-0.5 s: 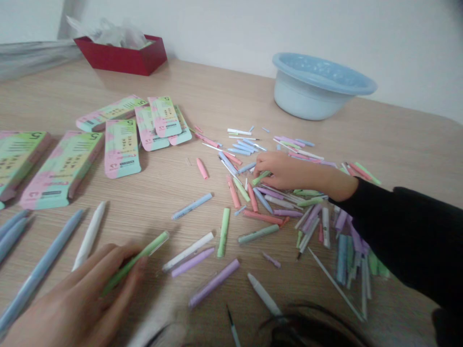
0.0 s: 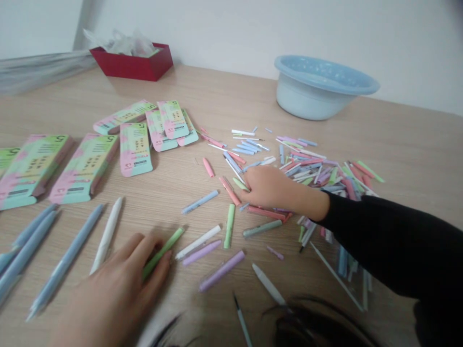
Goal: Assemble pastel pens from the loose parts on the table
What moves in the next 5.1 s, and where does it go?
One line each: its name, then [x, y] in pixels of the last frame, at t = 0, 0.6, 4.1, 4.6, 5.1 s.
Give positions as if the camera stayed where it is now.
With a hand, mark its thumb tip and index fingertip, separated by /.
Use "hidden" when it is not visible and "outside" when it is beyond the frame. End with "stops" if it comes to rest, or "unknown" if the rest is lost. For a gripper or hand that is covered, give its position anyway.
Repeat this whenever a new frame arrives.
light green tapered pen grip section: [241, 185] [213, 290] hidden hidden hidden
left hand: [172, 254]/[171, 248] [203, 301]/[222, 296] unknown
right hand: [240, 188]/[250, 190] [228, 277]/[238, 267] [230, 149]/[229, 149] unknown

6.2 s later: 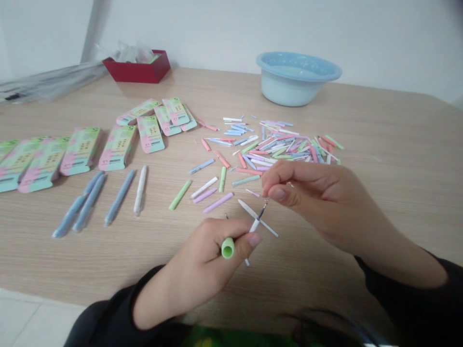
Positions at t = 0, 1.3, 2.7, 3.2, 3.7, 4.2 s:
light green tapered pen grip section: [228, 248] [248, 219] [221, 220] [210, 218] [223, 224] [221, 236]
left hand: [260, 233]/[234, 262] [251, 228]/[250, 235] [253, 220]/[252, 230] [246, 217]/[242, 228] [248, 221]/[251, 225] [252, 224]/[254, 227]
right hand: [261, 188]/[267, 201] [279, 217]/[273, 227] [249, 216]/[237, 184] [254, 232]/[234, 204] [256, 225]/[251, 227] [248, 222]/[246, 233]

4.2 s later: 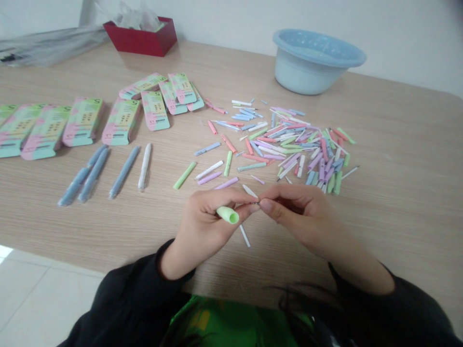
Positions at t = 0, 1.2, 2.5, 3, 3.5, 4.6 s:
light green tapered pen grip section: [228, 215] [251, 209] [253, 207] [238, 204] hidden hidden
white ink refill: hidden [267, 210] [263, 202] [253, 187] [191, 194] [187, 182]
left hand: [259, 206]/[262, 209] [259, 215]/[256, 217] [266, 213]/[272, 219] [255, 192]/[244, 205] [194, 200]/[178, 222] [193, 187]/[214, 184]
right hand: [256, 203]/[251, 215] [280, 207]/[288, 224] [266, 191]/[243, 169] [252, 159]/[232, 135] [263, 189]/[251, 195] [226, 185]/[234, 194]

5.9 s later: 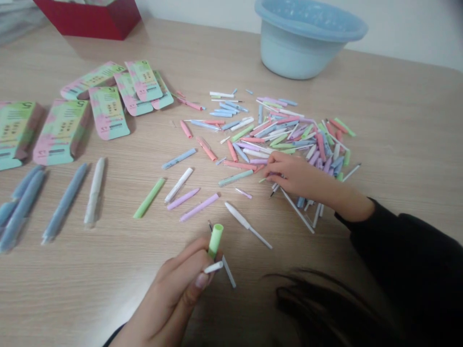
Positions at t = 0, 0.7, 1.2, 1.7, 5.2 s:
light green tapered pen grip section: hidden [211, 286] [185, 273] [173, 267] hidden
white ink refill: [213, 268] [214, 245] [177, 234] [170, 230] hidden
light green pen barrel with clip: [215, 241] [210, 233] [173, 224] [167, 218] hidden
small green pen plunger: [263, 179] [215, 274] [189, 241] [180, 239] hidden
left hand: [204, 277]/[217, 277] [212, 255]/[216, 284] [184, 243]/[192, 266] [173, 240]/[181, 264] unknown
right hand: [269, 176]/[265, 181] [224, 261]/[217, 280] [237, 185]/[229, 182] [231, 162]/[234, 166] [223, 138]/[226, 142]

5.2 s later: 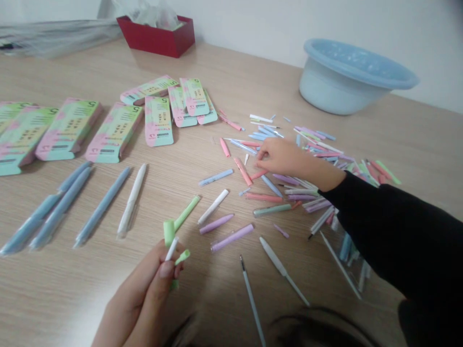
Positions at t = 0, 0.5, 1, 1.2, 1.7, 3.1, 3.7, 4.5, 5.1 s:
light green tapered pen grip section: hidden hidden [181, 287] hidden hidden outside outside outside outside
white ink refill: hidden hidden [183, 251] [212, 260] [288, 323] [293, 301] [294, 303] [293, 301] [281, 294]
light green pen barrel with clip: hidden hidden [178, 233] [201, 240] [270, 292] [287, 284] [288, 284] [282, 280] [274, 281]
small green pen plunger: hidden hidden [194, 260] [223, 274] outside [304, 327] [306, 330] [303, 323] [295, 313]
small translucent white pen click piece: [255, 162] [248, 166] [260, 193] [269, 213] outside outside outside outside hidden
right hand: [260, 161]/[261, 165] [256, 168]/[252, 172] [259, 171]/[255, 179] [276, 242]/[269, 252] outside outside outside outside [304, 341]/[297, 343]

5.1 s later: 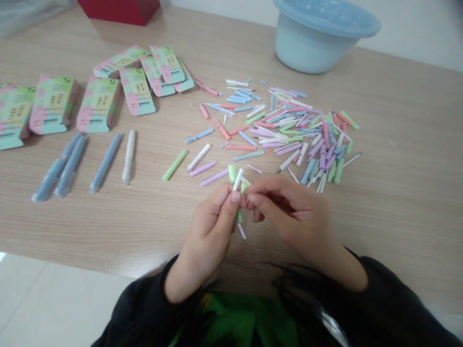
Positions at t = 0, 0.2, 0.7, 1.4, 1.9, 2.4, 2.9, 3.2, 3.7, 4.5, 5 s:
white ink refill: [237, 181] [240, 183] [240, 183] [240, 188] [228, 181] [232, 183] [238, 187] [244, 191] [253, 203] [252, 206] [257, 200]
light green pen barrel with clip: [232, 174] [233, 176] [230, 176] [236, 179] [225, 174] [229, 176] [231, 177] [235, 179] [243, 188] [240, 189] [245, 182]
small green pen plunger: [245, 188] [249, 190] [270, 188] [255, 191] [245, 192] [249, 197] [250, 197] [257, 196] [271, 194] [266, 201] [274, 196]
left hand: [243, 190]/[245, 214] [246, 192]/[247, 217] [244, 193]/[249, 210] [247, 197]/[249, 219] [236, 191]/[238, 212] [237, 193]/[241, 211] [243, 196]/[249, 213] [248, 200]/[259, 217] [251, 208]/[242, 229] [243, 211]/[240, 227] [247, 207]/[240, 224]
right hand: [250, 199]/[245, 199] [247, 199]/[243, 189] [264, 194]/[259, 192] [253, 205]/[230, 203] [253, 205]/[251, 196] [262, 194]/[256, 195] [264, 201]/[251, 202] [257, 206]/[238, 202] [280, 192]/[263, 197] [279, 198]/[262, 205] [284, 197]/[270, 202]

